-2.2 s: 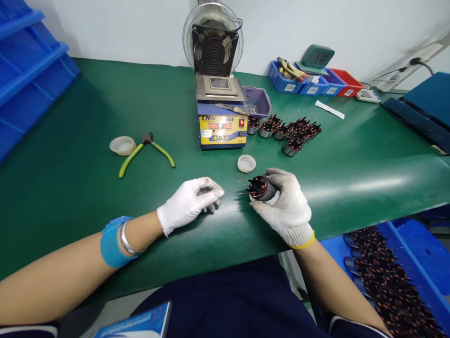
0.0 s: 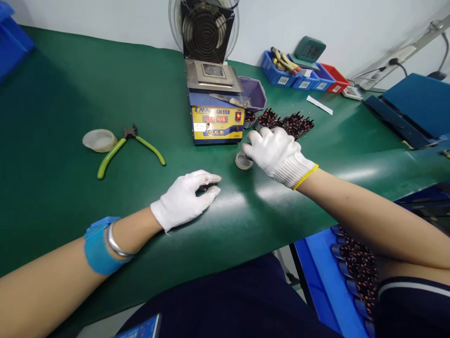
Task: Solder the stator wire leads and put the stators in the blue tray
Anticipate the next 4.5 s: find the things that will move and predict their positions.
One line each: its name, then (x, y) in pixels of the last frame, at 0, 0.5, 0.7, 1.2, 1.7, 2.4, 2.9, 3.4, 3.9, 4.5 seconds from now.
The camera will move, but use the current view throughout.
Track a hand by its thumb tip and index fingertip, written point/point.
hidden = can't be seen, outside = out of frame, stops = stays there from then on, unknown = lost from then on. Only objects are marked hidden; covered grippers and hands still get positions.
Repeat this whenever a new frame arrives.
black stator with copper windings: (252, 150) (227, 24) (226, 18) (224, 6) (230, 4) (234, 29) (170, 180) (142, 200) (141, 214) (154, 221)
green-handled cutting pliers: (131, 139) (131, 139) (131, 139) (131, 139) (131, 139) (131, 139) (131, 139) (133, 142) (190, 196) (211, 204)
left hand: (219, 188)/(222, 183) (216, 188)/(221, 180) (215, 187)/(220, 178) (215, 187)/(221, 180) (216, 188)/(221, 180) (223, 186)/(217, 166) (191, 178)/(177, 168) (161, 209)/(158, 196) (151, 231)/(170, 212) (168, 236)/(178, 210)
right hand: (246, 147)/(252, 145) (225, 40)/(227, 29) unknown

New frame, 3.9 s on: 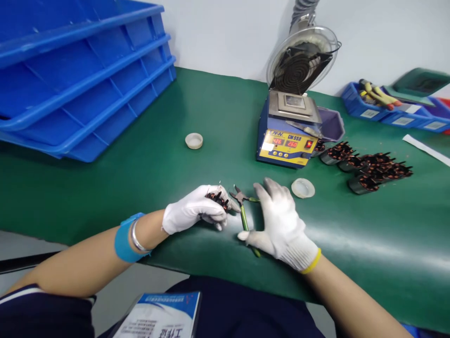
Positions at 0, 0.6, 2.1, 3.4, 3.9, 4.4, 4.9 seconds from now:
black stator with copper windings: (218, 202) (222, 211) (222, 217) (312, 260) outside hidden hidden
green-handled cutting pliers: (243, 202) (258, 216) (254, 230) (225, 178) stops
black stator with copper windings: (363, 184) (363, 184) (363, 184) (363, 184) (363, 184) (363, 184) (332, 210)
left hand: (224, 218)/(235, 209) (231, 228)/(237, 210) (232, 239)/(238, 223) unknown
right hand: (240, 230)/(254, 188) (279, 244)/(269, 218) (268, 254)/(247, 226) (315, 292)/(301, 254) outside outside (338, 221)/(338, 212)

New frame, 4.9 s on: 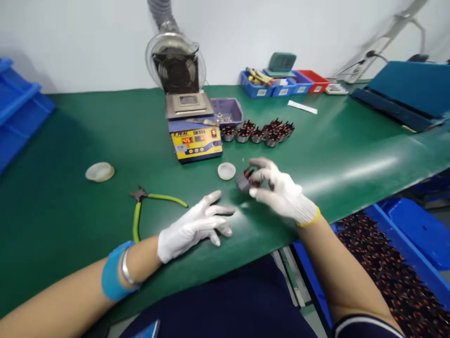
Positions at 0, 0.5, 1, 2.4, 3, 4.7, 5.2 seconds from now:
black stator with copper windings: (247, 181) (211, 214) (213, 244) (219, 220) (238, 212) (234, 160) (185, 67)
left hand: (229, 221)/(228, 196) (229, 230)/(219, 200) (210, 191)/(220, 228) (231, 262)/(212, 182) (220, 242)/(202, 211) (220, 212)/(218, 217) (215, 204)/(214, 204)
right hand: (249, 189)/(248, 182) (230, 219)/(227, 216) (220, 233)/(213, 237) (219, 229)/(212, 202) (238, 220)/(233, 201) (227, 162)/(235, 161) (176, 65)/(183, 62)

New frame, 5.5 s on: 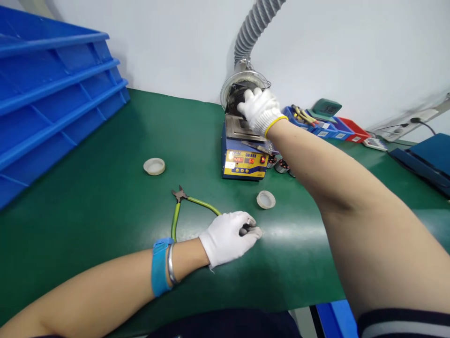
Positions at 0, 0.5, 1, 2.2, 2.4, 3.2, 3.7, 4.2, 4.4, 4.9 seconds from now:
black stator with copper windings: (243, 101) (254, 104) hidden hidden hidden hidden hidden hidden hidden hidden
black stator with copper windings: (271, 161) (271, 161) (271, 161) (271, 161) (271, 161) (282, 233) (259, 239) (266, 271) (267, 257) (258, 242)
left hand: (260, 231)/(253, 229) (259, 232)/(254, 230) (260, 232)/(254, 228) (268, 242)/(256, 234) (264, 241)/(257, 235) (286, 270)/(275, 230) (278, 258)/(261, 225) (278, 230)/(266, 271) (256, 207)/(242, 226) (281, 237)/(264, 228)
right hand: (242, 105)/(244, 108) (249, 96)/(258, 106) unknown

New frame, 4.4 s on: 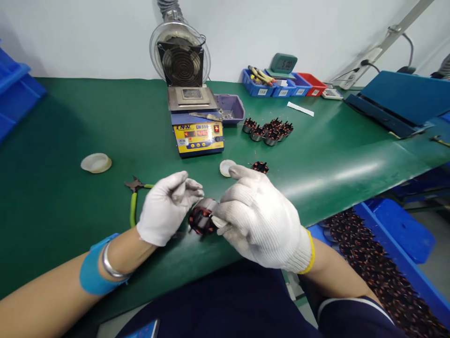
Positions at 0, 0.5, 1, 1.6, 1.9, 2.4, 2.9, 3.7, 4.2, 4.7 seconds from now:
black stator with copper windings: (203, 217) (207, 207) (206, 231) (233, 202) (237, 199) (237, 198) (247, 173) (244, 154) (231, 157) (219, 125)
left hand: (198, 175)/(189, 197) (222, 196)/(218, 194) (221, 194)/(217, 202) (226, 212)/(210, 203) (212, 209)/(197, 224) (215, 201)/(205, 212) (199, 178)/(192, 187) (216, 196)/(213, 202) (215, 194)/(213, 196) (205, 184)/(203, 184)
right hand: (220, 219)/(217, 221) (270, 188)/(264, 192) (212, 241)/(199, 209) (228, 212)/(235, 183) (231, 208)/(238, 180) (229, 208)/(239, 182) (240, 180)/(245, 161) (238, 162)/(238, 144) (228, 150)/(237, 149) unknown

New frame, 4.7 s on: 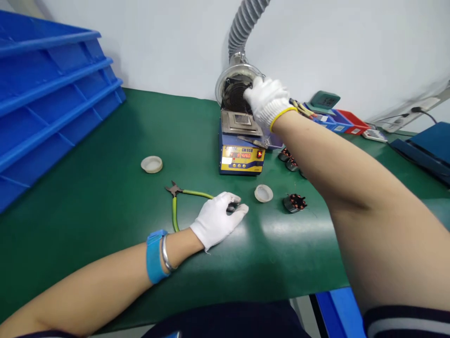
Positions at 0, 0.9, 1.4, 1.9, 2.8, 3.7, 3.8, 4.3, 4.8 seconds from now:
black stator with copper windings: (268, 151) (259, 87) (424, 264) (360, 276) hidden hidden hidden hidden hidden
black stator with copper windings: (294, 203) (294, 203) (294, 203) (294, 203) (281, 228) (252, 224) (255, 223) (261, 253) (268, 249)

